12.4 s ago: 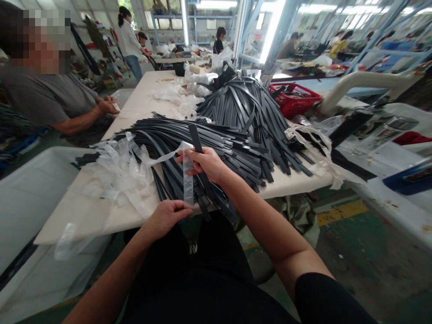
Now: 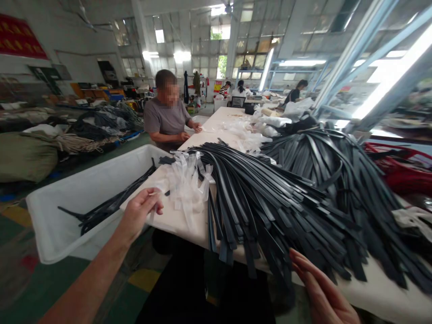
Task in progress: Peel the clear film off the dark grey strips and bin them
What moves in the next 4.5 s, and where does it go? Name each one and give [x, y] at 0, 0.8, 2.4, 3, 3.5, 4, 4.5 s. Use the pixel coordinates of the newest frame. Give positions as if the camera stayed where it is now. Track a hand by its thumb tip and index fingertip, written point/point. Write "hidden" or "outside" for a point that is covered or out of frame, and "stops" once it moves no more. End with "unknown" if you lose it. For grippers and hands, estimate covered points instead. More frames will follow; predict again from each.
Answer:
clear film sleeve: [159, 187] [263, 237] hidden [255, 230] [260, 206] [246, 213] [227, 208]
dark grey strip: hidden hidden [337, 239] [290, 257] [278, 284] [266, 313] [259, 260]
left hand: [161, 197]/[162, 195] [257, 262]/[251, 256] unknown
right hand: [294, 270]/[286, 257] [279, 202]/[268, 207] [364, 261]/[353, 255] [323, 300]/outside unknown

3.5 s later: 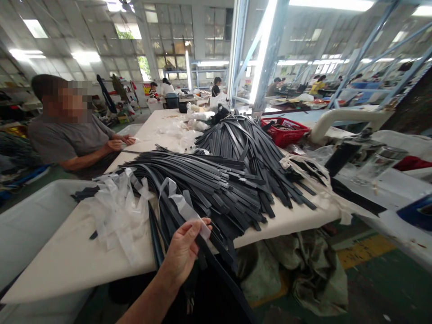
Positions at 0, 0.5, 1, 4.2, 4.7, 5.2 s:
clear film sleeve: [182, 203] [174, 216] [155, 221] [200, 190] [200, 200] [204, 207]
dark grey strip: [221, 260] [218, 292] [199, 251] [217, 239] [223, 256] [221, 250]
left hand: [200, 224]/[202, 224] [192, 244]/[192, 245] [168, 231]/[167, 235] [213, 216]/[214, 219] [217, 236]/[219, 239] [226, 251]/[227, 257]

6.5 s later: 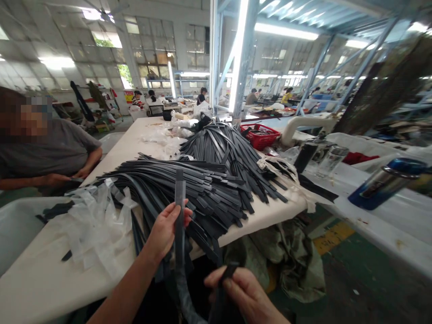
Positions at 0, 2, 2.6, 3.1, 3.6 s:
clear film sleeve: [180, 238] outside hidden hidden hidden
clear film sleeve: hidden hidden [100, 251] [108, 268] [130, 285]
left hand: [182, 204]/[185, 201] outside [105, 285]/[115, 268] [93, 299]/[100, 294] outside/[126, 319]

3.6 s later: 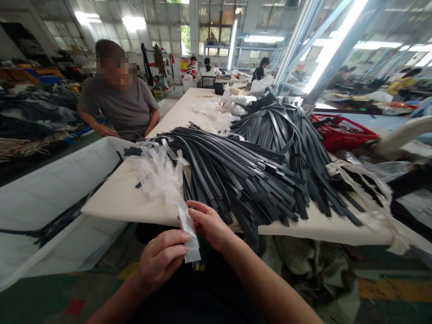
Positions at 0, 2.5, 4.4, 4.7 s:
clear film sleeve: [188, 229] [210, 207] hidden [198, 196]
clear film sleeve: hidden hidden [262, 127] [263, 151]
left hand: [181, 253]/[188, 253] [223, 220]/[219, 224] unknown
right hand: [187, 210]/[186, 204] [243, 227]/[231, 230] [285, 83]/[277, 94] [268, 123]/[264, 122]

